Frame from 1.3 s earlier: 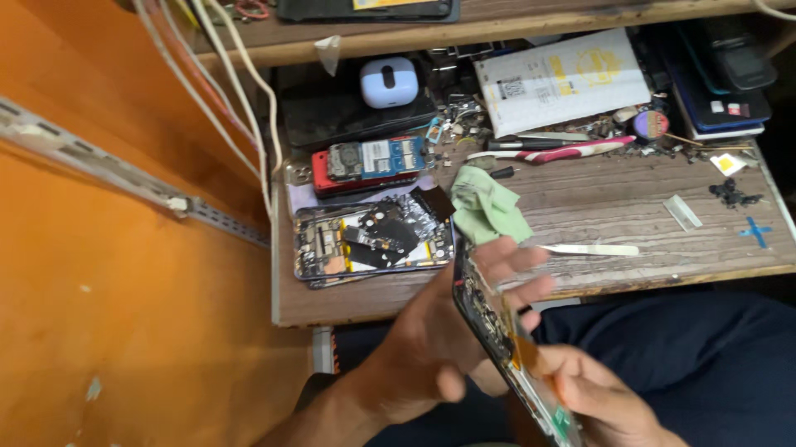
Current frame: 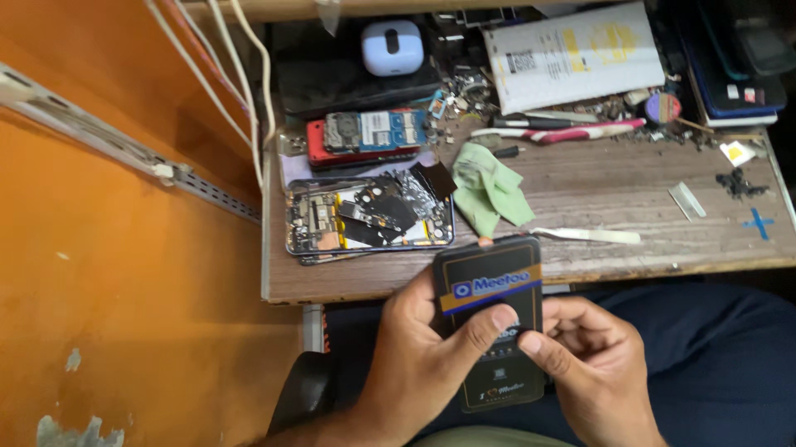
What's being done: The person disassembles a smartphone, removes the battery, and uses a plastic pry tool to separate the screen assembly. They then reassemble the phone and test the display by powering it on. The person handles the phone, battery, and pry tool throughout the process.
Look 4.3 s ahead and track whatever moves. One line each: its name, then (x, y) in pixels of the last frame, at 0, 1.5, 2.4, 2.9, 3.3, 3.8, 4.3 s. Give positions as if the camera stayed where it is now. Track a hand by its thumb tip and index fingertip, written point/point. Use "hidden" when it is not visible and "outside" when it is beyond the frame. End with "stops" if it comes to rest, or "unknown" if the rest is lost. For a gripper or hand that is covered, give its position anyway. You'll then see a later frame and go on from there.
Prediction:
smartphone with open back and orange flex cable: (490, 323) (481, 313) (483, 322) stops
left hand: (507, 312)/(492, 256) (507, 324)/(501, 302) (490, 321)/(480, 292) (494, 317)/(484, 295) (492, 316)/(482, 288) stops
right hand: (529, 342)/(530, 315) (537, 362)/(548, 309) (523, 341)/(520, 344) (519, 337)/(516, 342) stops

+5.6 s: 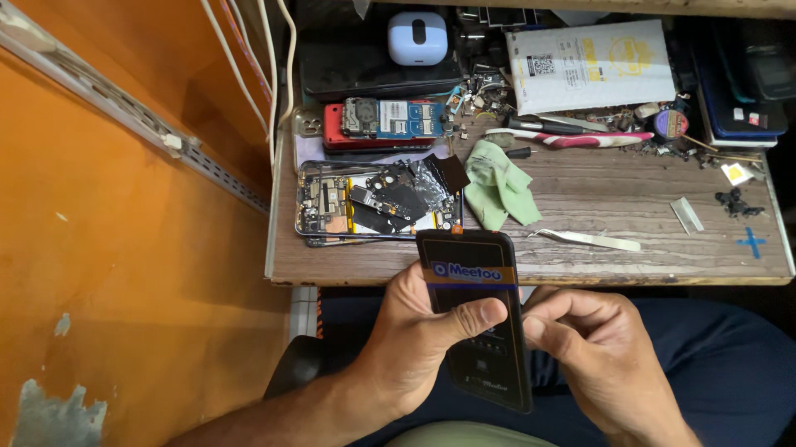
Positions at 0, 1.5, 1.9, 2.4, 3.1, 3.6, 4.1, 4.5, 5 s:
smartphone with open back and orange flex cable: (476, 318) (471, 299) (521, 344) (620, 341) (687, 328) (720, 325) (712, 331) (723, 320) (725, 299)
light green cloth: (498, 185) (498, 185) (498, 185) (509, 193) (409, 117) (391, 114) stops
curved silver tweezers: (587, 240) (587, 240) (587, 240) (587, 240) (587, 240) (607, 239) (590, 179) stops
left hand: (501, 310)/(493, 279) (487, 288)/(483, 258) (528, 326)/(534, 299) (503, 201)/(519, 168) (387, 125)/(420, 101) (586, 252)/(586, 243) (569, 203)/(572, 198) (426, 91)/(434, 50) unknown
right hand: (533, 330)/(526, 333) (505, 346)/(512, 278) (517, 384)/(524, 330) (610, 364)/(618, 332) (665, 354)/(678, 323) (692, 350)/(710, 319) (694, 347)/(717, 311) (685, 327)/(711, 285) (722, 303)/(753, 256)

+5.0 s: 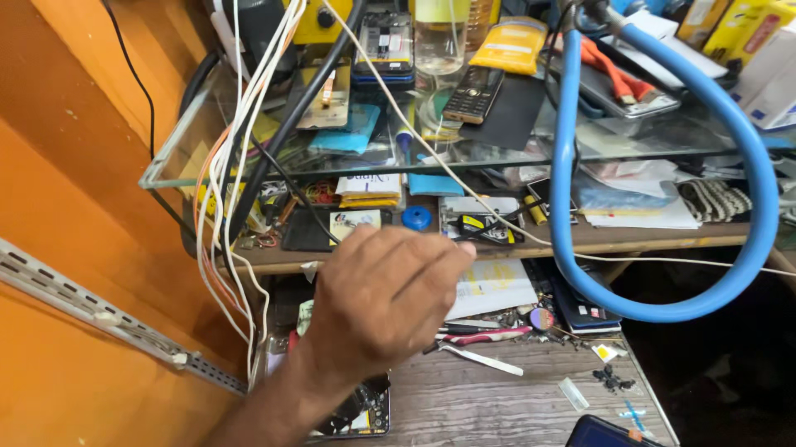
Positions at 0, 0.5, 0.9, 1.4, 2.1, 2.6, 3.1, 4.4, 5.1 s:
smartphone with open back and orange flex cable: (609, 436) outside outside outside (436, 390) outside outside (429, 388) (436, 417)
white padded envelope with yellow print: (490, 288) (490, 288) (489, 253) (470, 386) (509, 369) stops
small black bottom speaker cover: (318, 385) (318, 385) (318, 385) (318, 385) (318, 385) (318, 385) (318, 389) (556, 417) outside
left hand: (465, 261)/(480, 241) (468, 308)/(467, 272) (449, 273)/(452, 251) (449, 431)/(457, 384) (432, 445)/(449, 385) outside outside (421, 395)/(434, 380) (430, 418)/(449, 403)
right hand: (606, 440)/(620, 392) outside/(629, 446) outside outside/(656, 434) (467, 445)/(445, 394) (410, 423)/(404, 405) (321, 395)/(314, 370) (547, 423)/(558, 409) outside

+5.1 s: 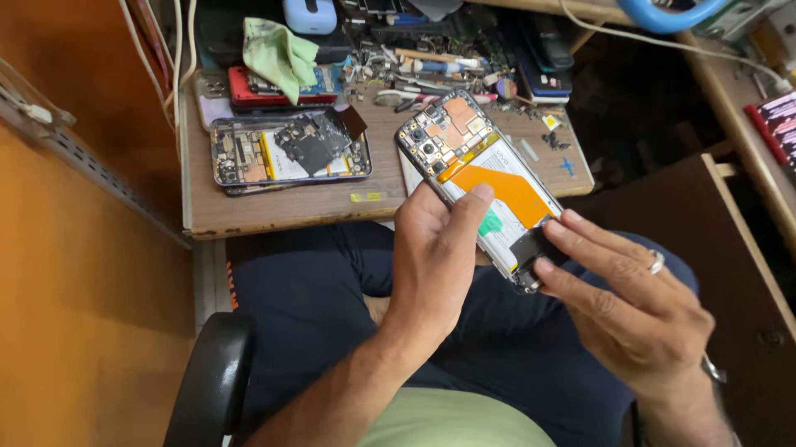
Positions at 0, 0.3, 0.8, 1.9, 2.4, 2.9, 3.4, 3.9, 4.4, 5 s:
smartphone with open back and orange flex cable: (483, 190) (477, 191) (474, 158) (442, 143) (437, 141) (436, 142) (433, 139) (445, 141) (444, 151) (454, 148)
small black bottom speaker cover: (539, 253) (528, 248) (524, 211) (492, 198) (489, 192) (493, 191) (492, 187) (503, 188) (492, 205) (501, 197)
left hand: (481, 189)/(495, 176) (471, 188)/(488, 176) (472, 155)/(481, 148) (439, 146)/(441, 144) (435, 148)/(439, 147) (439, 148)/(442, 150) (435, 143)/(440, 144) (446, 148)/(440, 136) (450, 151)/(443, 140) (449, 153)/(445, 144)
right hand: (544, 278)/(543, 258) (543, 275)/(547, 255) (539, 236)/(543, 212) (495, 218)/(519, 179) (486, 221)/(507, 156) (496, 204)/(509, 156) (479, 216)/(512, 154) (513, 203)/(506, 163) (499, 209)/(486, 193) (502, 204)/(489, 178)

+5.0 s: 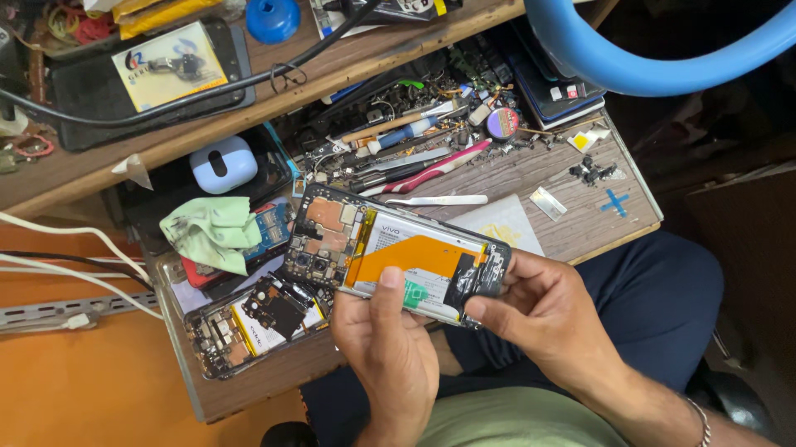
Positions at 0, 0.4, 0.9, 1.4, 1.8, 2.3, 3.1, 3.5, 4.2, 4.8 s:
smartphone with open back and orange flex cable: (398, 255) (394, 252) (393, 255) (394, 257) (396, 259) (404, 253) (414, 282) (326, 415) (358, 371) (435, 342)
small black bottom speaker cover: (478, 282) (473, 280) (473, 284) (477, 288) (479, 289) (472, 287) (482, 328) (392, 444) (410, 425) (472, 406)
black motherboard cover with foil flap: (279, 307) (279, 307) (279, 307) (279, 307) (279, 307) (279, 307) (279, 307) (279, 307) (463, 223) (422, 266)
left hand: (385, 275)/(388, 251) (381, 272)/(382, 244) (380, 274)/(381, 246) (387, 280)/(386, 253) (391, 281)/(390, 254) (384, 261)/(393, 240) (390, 296)/(405, 276) (317, 432)/(325, 394) (344, 383)/(367, 355) (429, 345)/(442, 327)
right hand: (470, 306)/(455, 266) (463, 326)/(447, 270) (471, 309)/(454, 267) (488, 287)/(469, 267) (499, 280)/(476, 271) (466, 334)/(491, 310) (494, 363)/(490, 358) (333, 307)/(330, 267) (477, 202)/(475, 186) (461, 268)/(470, 273)

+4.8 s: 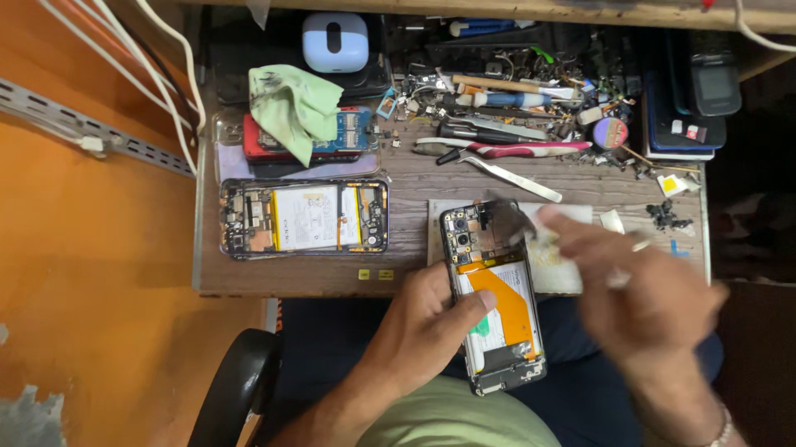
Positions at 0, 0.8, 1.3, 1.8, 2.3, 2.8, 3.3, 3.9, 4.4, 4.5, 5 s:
smartphone with open back and orange flex cable: (493, 298) (506, 315) (509, 316) (506, 317) (513, 315) (510, 315) (495, 313) (496, 314) (499, 319) stops
small black bottom speaker cover: (509, 369) (508, 391) (511, 391) (509, 390) (510, 387) (503, 393) (495, 392) (500, 390) (495, 394) (492, 395) (482, 392)
black motherboard cover with foil flap: (514, 223) (525, 243) (517, 248) (510, 251) (516, 252) (517, 255) (495, 253) (498, 251) (507, 261) (510, 265) (515, 273)
left hand: (489, 298)/(501, 288) (500, 316)/(508, 313) (502, 319)/(514, 314) (500, 319)/(513, 311) (503, 320)/(512, 315) (503, 324)/(503, 325) (486, 319)/(506, 310) (489, 322)/(501, 317) (490, 331)/(495, 331) (485, 337)/(488, 337) (483, 339)/(476, 339)
right hand: (570, 237)/(576, 245) (537, 270)/(549, 252) (518, 282)/(533, 262) (554, 294)/(538, 266) (563, 295)/(539, 271) (574, 290)/(534, 246) (542, 304)/(534, 271) (548, 272)/(550, 256) (553, 250)/(527, 215) (523, 252)/(510, 215) (497, 271)/(494, 247)

